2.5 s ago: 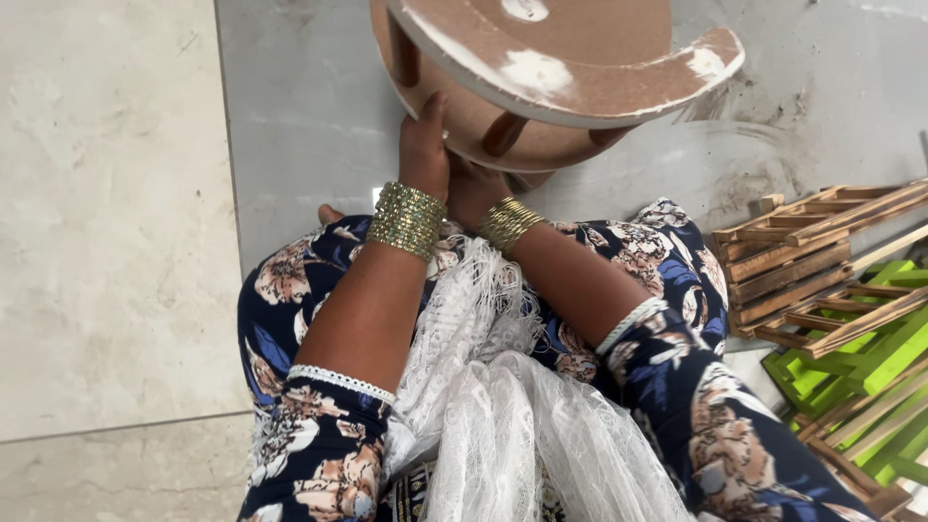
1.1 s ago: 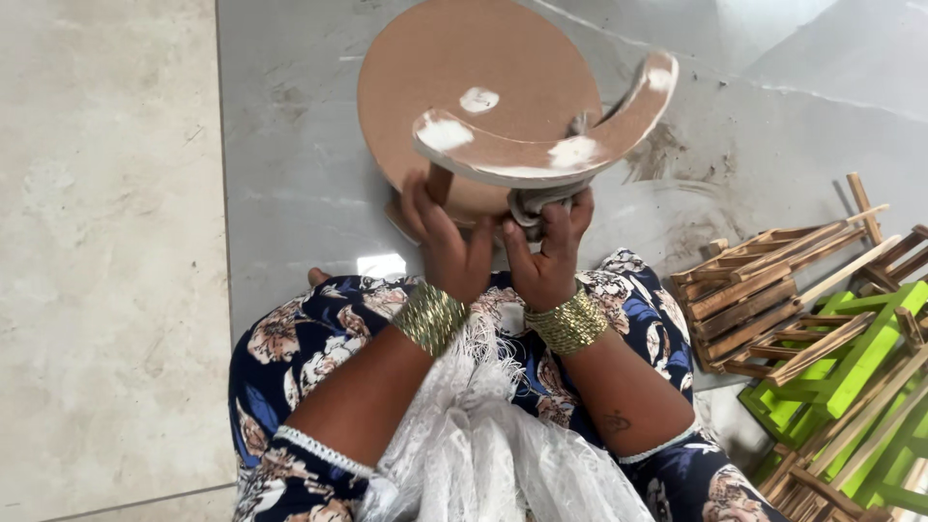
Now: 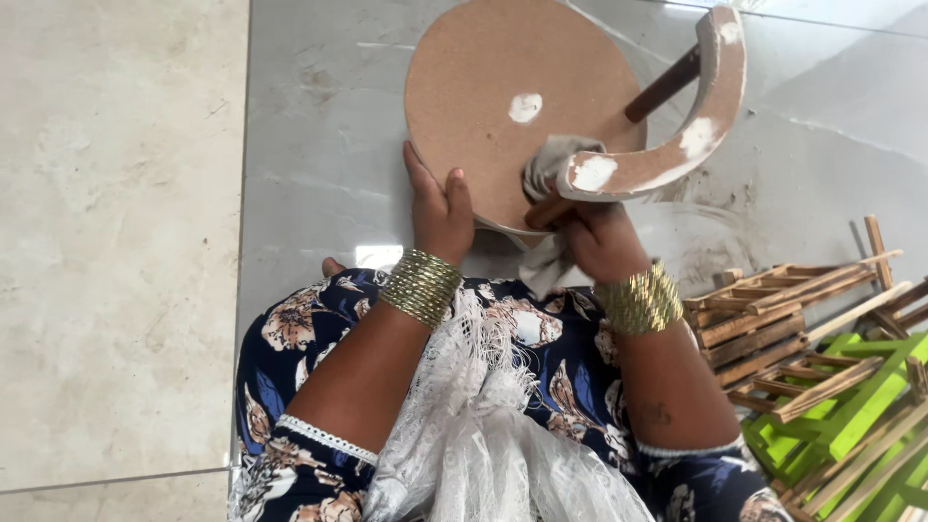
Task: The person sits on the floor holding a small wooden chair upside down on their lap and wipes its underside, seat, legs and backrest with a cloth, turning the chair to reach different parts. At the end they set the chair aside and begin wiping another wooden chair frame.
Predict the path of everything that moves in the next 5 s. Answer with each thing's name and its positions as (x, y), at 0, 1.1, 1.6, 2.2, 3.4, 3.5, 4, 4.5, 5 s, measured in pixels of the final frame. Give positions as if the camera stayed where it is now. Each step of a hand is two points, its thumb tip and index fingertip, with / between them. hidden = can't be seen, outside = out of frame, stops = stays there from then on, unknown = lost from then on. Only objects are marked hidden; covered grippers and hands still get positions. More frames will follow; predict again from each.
small round wooden chair with curved backrest: (536, 119) (537, 118) (541, 126) (538, 130) (531, 126) (532, 128) (535, 130) (534, 121) (519, 110)
grey wiping cloth: (551, 181) (573, 194) (532, 255) hidden (530, 267) (521, 261) (490, 227) (457, 191) (421, 152)
right hand: (572, 224)/(547, 195) (574, 238)/(571, 227) (509, 285)/(507, 271) (446, 247)/(452, 212) (537, 215)/(549, 186) (547, 224)/(555, 197) (501, 202)/(510, 180) (439, 221)/(423, 224) (417, 209)/(432, 173)

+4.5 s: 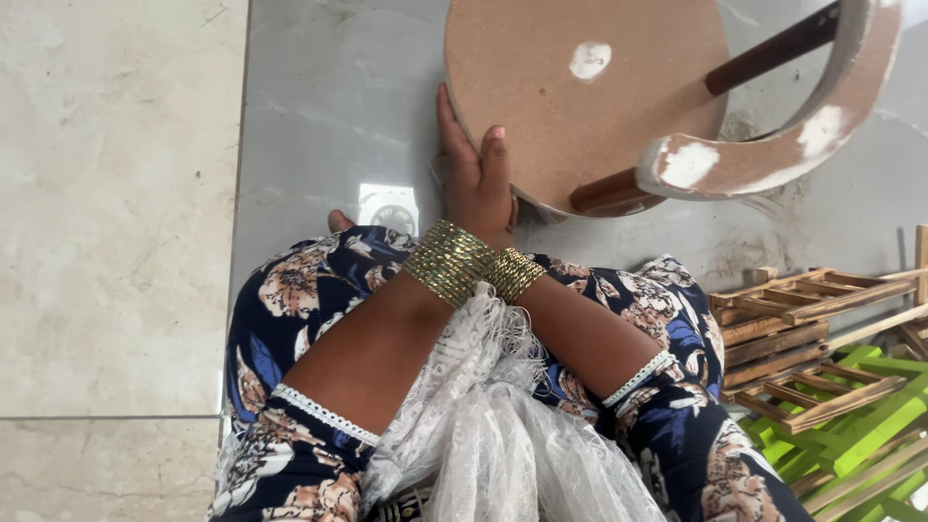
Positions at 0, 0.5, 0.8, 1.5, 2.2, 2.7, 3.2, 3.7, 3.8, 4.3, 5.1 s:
small round wooden chair with curved backrest: (594, 81) (582, 65) (574, 70) (578, 77) (590, 92) (595, 96) (594, 109) (596, 108) (592, 109) (579, 105) (558, 96)
grey wiping cloth: (482, 146) (448, 95) (444, 84) (434, 127) hidden hidden hidden hidden hidden hidden hidden
left hand: (496, 130)/(442, 84) (507, 127)/(438, 79) (500, 133)/(444, 88) (511, 140)/(440, 93) (505, 153)/(445, 103) (500, 154)/(444, 103) (494, 152)/(443, 100) (497, 147)/(444, 97) (496, 149)/(445, 100) (453, 130)/(458, 112) (502, 169)/(464, 164)
right hand: (460, 179)/(440, 179) (436, 162)/(457, 122) (453, 161)/(471, 123) (446, 168)/(457, 132) (490, 184)/(496, 152) (527, 192)/(530, 163) (539, 204)/(538, 171) (561, 184)/(567, 152) (586, 184)/(593, 153) (569, 172)/(575, 143) (570, 166)/(582, 143)

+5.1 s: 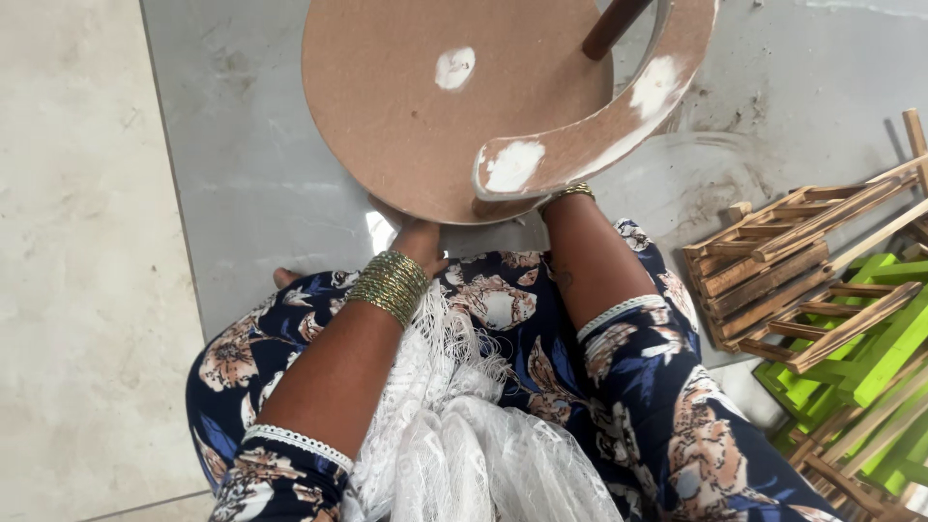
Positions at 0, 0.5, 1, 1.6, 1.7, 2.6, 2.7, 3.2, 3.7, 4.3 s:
small round wooden chair with curved backrest: (467, 87) (373, 124) (350, 116) (348, 131) (350, 129) (347, 124) (350, 124) (355, 124) (378, 120) (387, 112)
left hand: (430, 175)/(399, 180) (403, 166)/(399, 155) (387, 171)/(386, 159) (404, 187)/(403, 174) (405, 187)/(404, 174) (402, 183)/(403, 170) (404, 183)/(405, 169) (407, 179)/(409, 166) (403, 190)/(406, 176) (406, 174)/(407, 159)
right hand: (503, 151)/(511, 124) (428, 204)/(427, 174) (447, 167)/(454, 140) (419, 204)/(419, 168) (412, 212)/(408, 176) (395, 224)/(389, 197) (413, 189)/(412, 164) (421, 199)/(415, 176) (404, 242)/(397, 221) (437, 165)/(439, 150)

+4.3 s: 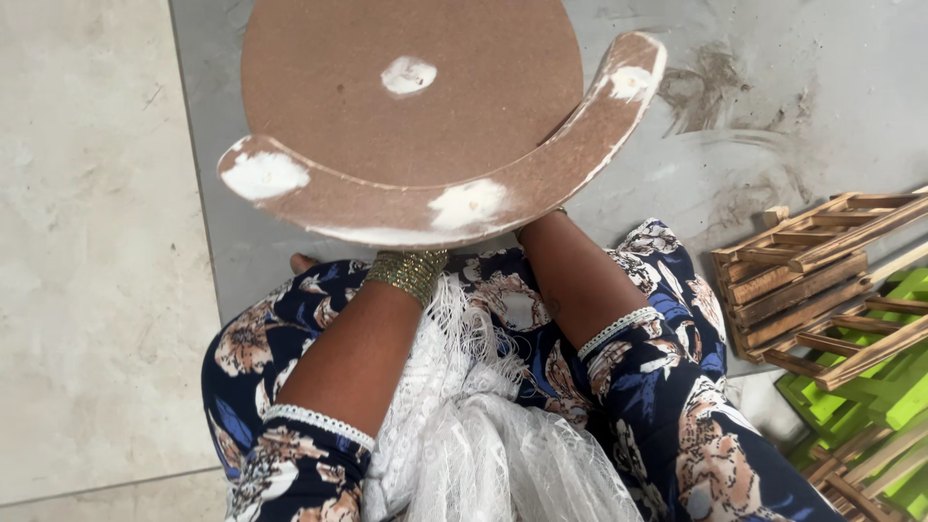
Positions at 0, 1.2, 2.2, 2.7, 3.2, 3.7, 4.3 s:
small round wooden chair with curved backrest: (418, 99) (424, 95) (425, 91) (429, 92) (428, 91) (437, 77) (452, 63)
grey wiping cloth: hidden (562, 189) (514, 215) (480, 230) (662, 152) (590, 116) (428, 165)
left hand: (434, 164)/(436, 148) (278, 172)/(312, 142) (325, 161)/(345, 135) (326, 159)/(346, 142) (329, 168)/(348, 149) (352, 167)/(371, 155) (302, 132)/(359, 107)
right hand: (466, 155)/(468, 140) (579, 177)/(602, 143) (516, 236)/(513, 234) (484, 252)/(474, 229) (635, 185)/(648, 146) (608, 163)/(588, 136) (432, 264)/(381, 230)

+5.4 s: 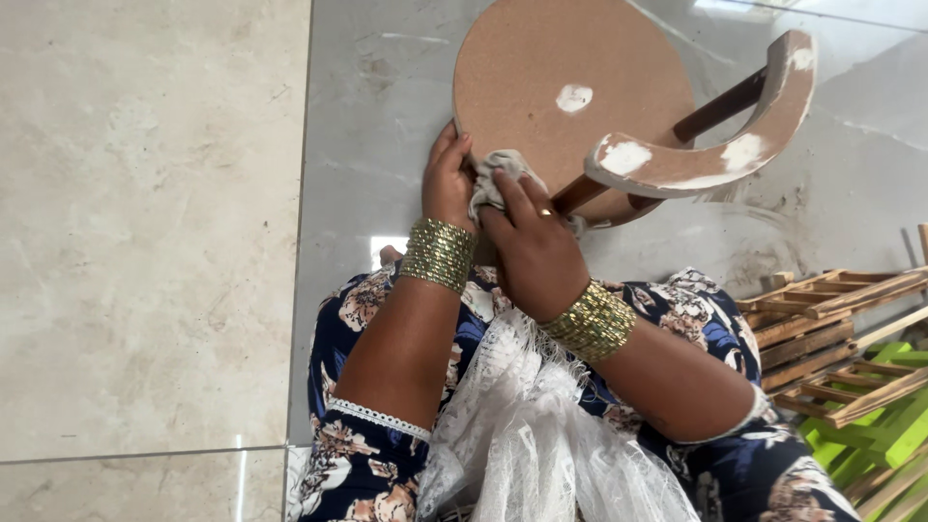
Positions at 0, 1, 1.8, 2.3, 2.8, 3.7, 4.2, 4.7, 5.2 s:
small round wooden chair with curved backrest: (580, 113) (575, 112) (563, 114) (561, 116) (547, 116) (545, 118) (544, 119) (535, 125) (543, 128)
grey wiping cloth: (499, 178) (553, 248) (554, 112) (628, 227) (570, 253) (649, 219) hidden hidden hidden
left hand: (458, 138)/(472, 121) (405, 143)/(461, 133) (443, 143)/(451, 127) (437, 143)/(459, 132) (427, 151)/(459, 140) unknown
right hand: (495, 232)/(484, 203) (571, 268)/(551, 241) (554, 132)/(542, 104) (638, 246)/(628, 236) (584, 280)/(577, 268) (635, 228)/(672, 192) (691, 142)/(679, 126) (569, 159)/(555, 149) (561, 184)/(547, 170)

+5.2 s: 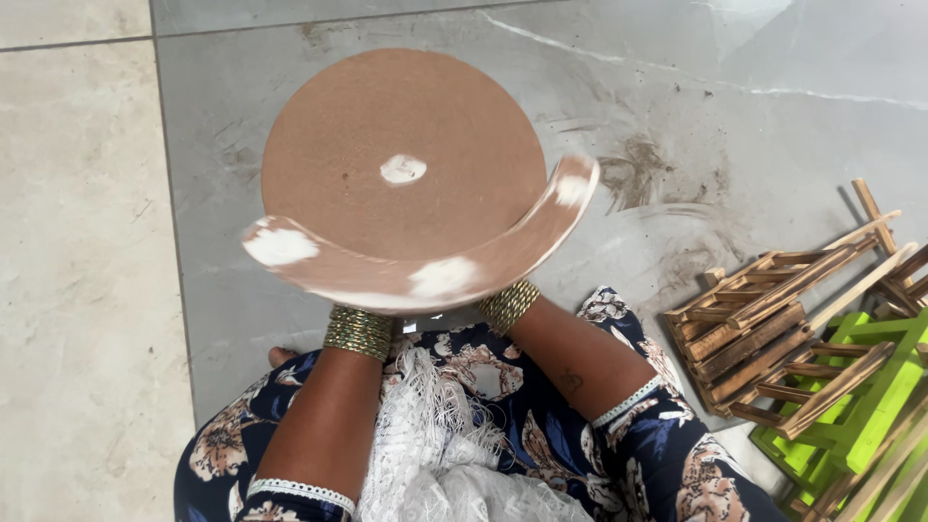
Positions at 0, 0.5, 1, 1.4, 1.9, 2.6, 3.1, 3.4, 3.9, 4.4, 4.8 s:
small round wooden chair with curved backrest: (406, 186) (401, 197) (402, 197) (402, 195) (402, 193) (407, 199) (394, 217) (396, 209) (405, 179) (393, 191) (391, 200)
grey wiping cloth: hidden hidden hidden hidden (482, 204) (533, 265) (476, 314) (606, 305) (288, 244) (346, 272) (169, 166)
right hand: (438, 241)/(425, 226) (428, 281)/(411, 263) (436, 261)/(423, 241) (519, 216)/(521, 190) (488, 251)/(478, 223) (541, 285)/(530, 272) (468, 320)/(467, 287) (560, 336)/(554, 329) (301, 304)/(286, 253) (380, 348)/(361, 298) (192, 208)/(181, 177)

